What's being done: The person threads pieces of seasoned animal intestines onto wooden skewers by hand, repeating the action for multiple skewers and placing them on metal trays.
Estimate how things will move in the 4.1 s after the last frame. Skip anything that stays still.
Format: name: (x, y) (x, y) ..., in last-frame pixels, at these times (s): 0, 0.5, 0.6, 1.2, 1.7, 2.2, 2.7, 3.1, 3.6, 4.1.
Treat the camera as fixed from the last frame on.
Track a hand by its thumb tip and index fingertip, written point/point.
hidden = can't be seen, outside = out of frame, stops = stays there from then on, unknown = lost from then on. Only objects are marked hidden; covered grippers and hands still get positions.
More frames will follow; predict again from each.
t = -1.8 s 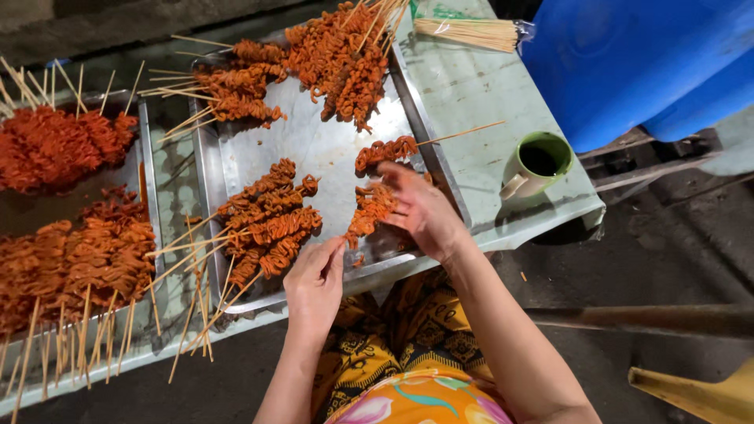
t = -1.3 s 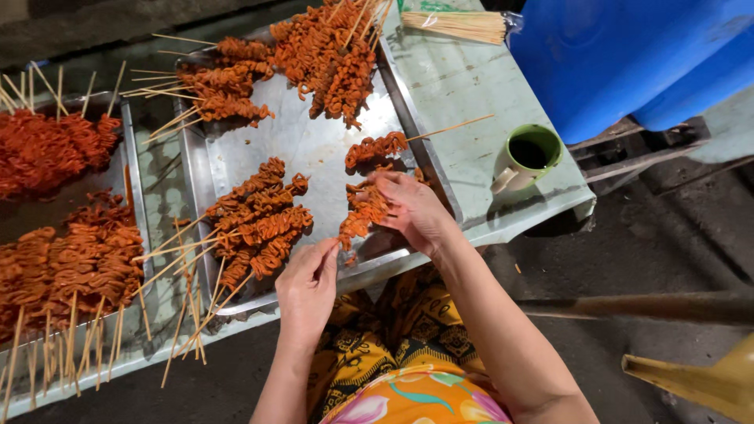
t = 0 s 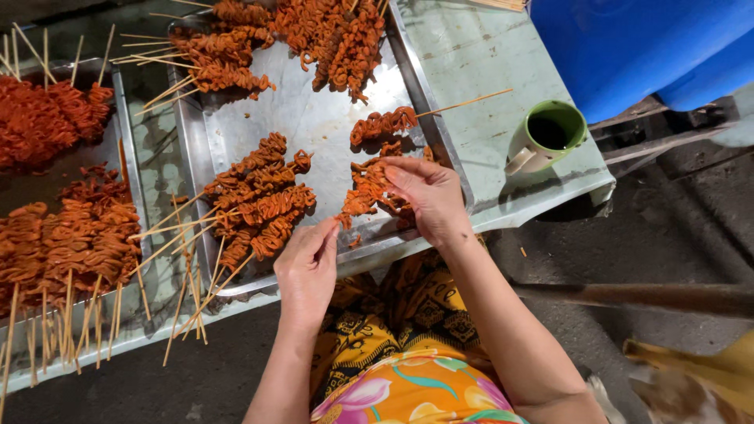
wooden skewer threaded with intestines: (365, 192) (371, 192) (369, 190) (367, 192) (363, 193) (364, 190) (369, 178) (380, 171) (336, 191) (148, 216)
left hand: (334, 228)/(331, 220) (336, 230)/(332, 221) (332, 229)/(330, 219) (336, 226)/(332, 219) (338, 224)/(335, 217) (342, 221)/(338, 216) (337, 223)/(337, 215) (340, 222)/(338, 213) (292, 242)/(291, 235) (131, 291)/(127, 281)
right hand: (393, 172)/(388, 161) (395, 170)/(389, 164) (396, 170)/(387, 164) (388, 172)/(380, 165) (381, 178)/(376, 164) (376, 184)/(367, 165) (383, 181)/(375, 148) (368, 194)/(369, 166) (387, 184)/(384, 161) (386, 190)/(378, 178)

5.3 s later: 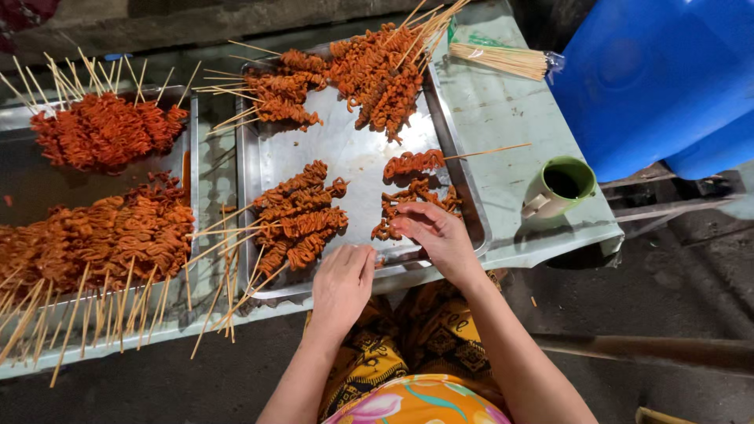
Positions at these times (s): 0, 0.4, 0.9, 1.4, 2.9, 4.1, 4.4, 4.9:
left hand: (373, 253)/(369, 254) (371, 255)/(368, 255) (373, 254)/(369, 252) (372, 254)/(368, 252) (371, 254)/(369, 254) (289, 150)/(292, 147) (245, 111)/(250, 84) (254, 122)/(258, 123)

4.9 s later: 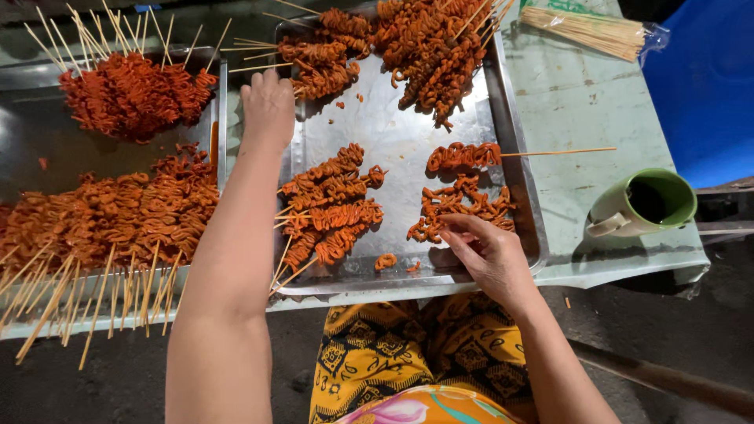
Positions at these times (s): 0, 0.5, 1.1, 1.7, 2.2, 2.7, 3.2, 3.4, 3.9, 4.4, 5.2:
bunch of intestine skewers: (324, 80) (334, 119) (337, 125) stops
small bunch of intestine skewers: (315, 53) (315, 53) (329, 69) (331, 93) (325, 108) (324, 102) stops
wooden skewer threaded with intestines: hidden hidden hidden hidden hidden hidden (452, 182) (449, 186) (456, 207) (456, 211) (452, 213)
left hand: (282, 100)/(287, 100) (292, 148)/(290, 120) (278, 91)/(304, 48) (286, 100)/(292, 98) (297, 137)/(293, 121) (299, 115)/(302, 107) (405, 226)/(411, 218) (408, 233)/(410, 222) (420, 239)/(420, 231) (422, 244)/(420, 233) (423, 245)/(422, 235)
right hand: (445, 238)/(445, 221) (446, 242)/(446, 225) (449, 244)/(448, 227) (448, 245)/(446, 229) (447, 245)/(447, 227) (455, 243)/(456, 226) (467, 235)/(462, 221) (480, 216)/(469, 203) (461, 209)/(460, 190) (454, 212)/(460, 195) (484, 192)/(473, 183)

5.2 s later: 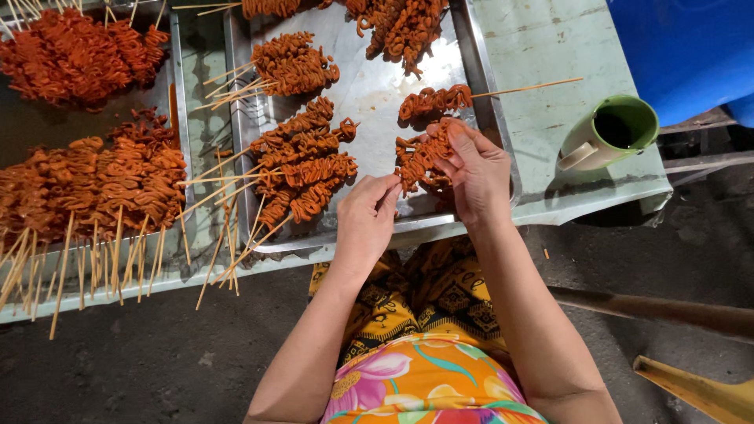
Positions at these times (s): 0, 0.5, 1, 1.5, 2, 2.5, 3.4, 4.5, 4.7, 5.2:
wooden skewer threaded with intestines: (426, 153) (422, 151) (413, 134) (390, 131) (414, 134) (381, 132) (368, 131) (378, 133) stops
left hand: (400, 187)/(398, 177) (400, 182)/(396, 176) (393, 178)/(390, 175) (377, 173)/(381, 168) (388, 177)/(390, 172) (364, 176)/(363, 170) stops
right hand: (457, 128)/(446, 121) (457, 132)/(439, 122) (406, 183)/(405, 179) (413, 194)/(411, 187) (405, 177)/(403, 172) (435, 211)/(432, 205) (492, 159)/(479, 139) (430, 191)/(430, 182) (446, 180)/(441, 173) (436, 159)/(437, 152)

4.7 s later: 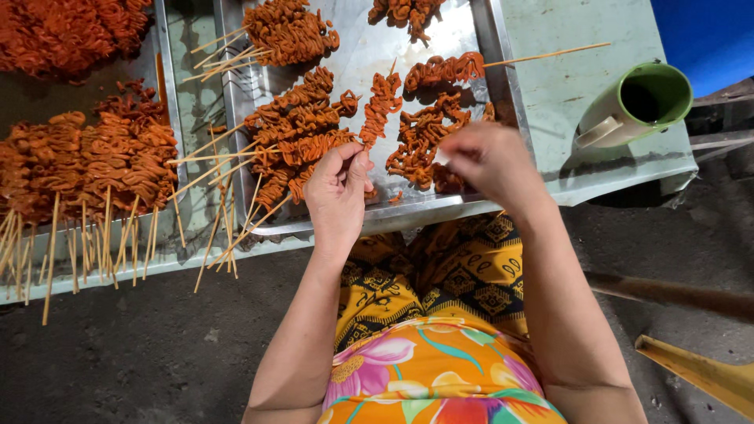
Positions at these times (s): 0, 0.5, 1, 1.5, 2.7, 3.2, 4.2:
wooden skewer threaded with intestines: (379, 107) (376, 106) (374, 105) (377, 103) (429, 146) stops
strip of seasoned intestine: hidden (437, 138) (474, 131) (431, 139) (470, 114) (465, 116) (458, 117)
left hand: (364, 156)/(363, 148) (361, 156)/(360, 147) (360, 157)/(360, 149) (362, 156)/(360, 147) (395, 173)/(392, 164) stops
right hand: (452, 156)/(447, 148) (442, 133)/(443, 126) (469, 129)/(476, 121) (433, 148)/(435, 139) (480, 100)/(471, 97) (475, 106)/(467, 100) (464, 117)/(465, 109)

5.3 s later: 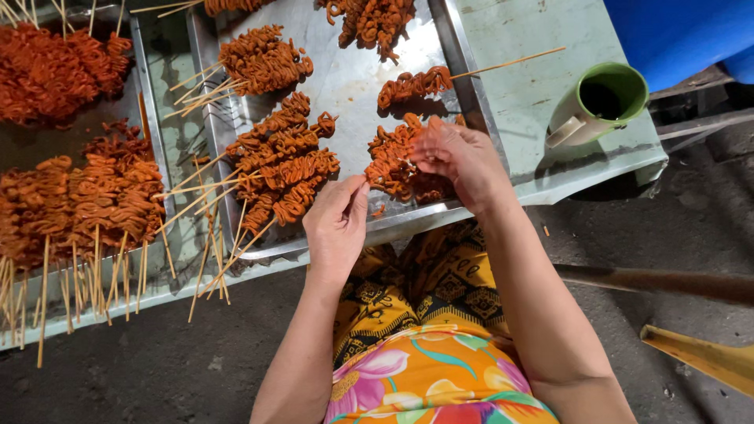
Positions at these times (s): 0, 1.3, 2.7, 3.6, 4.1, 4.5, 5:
strip of seasoned intestine: (431, 130) (426, 126) (425, 129) (425, 129) (422, 134) (416, 128) (423, 127)
right hand: (439, 126)/(427, 140) (444, 127)/(440, 114) (437, 131)/(438, 119) (442, 124)/(438, 116) (435, 131)/(432, 122) (427, 138)/(423, 113) (420, 135)/(420, 112)

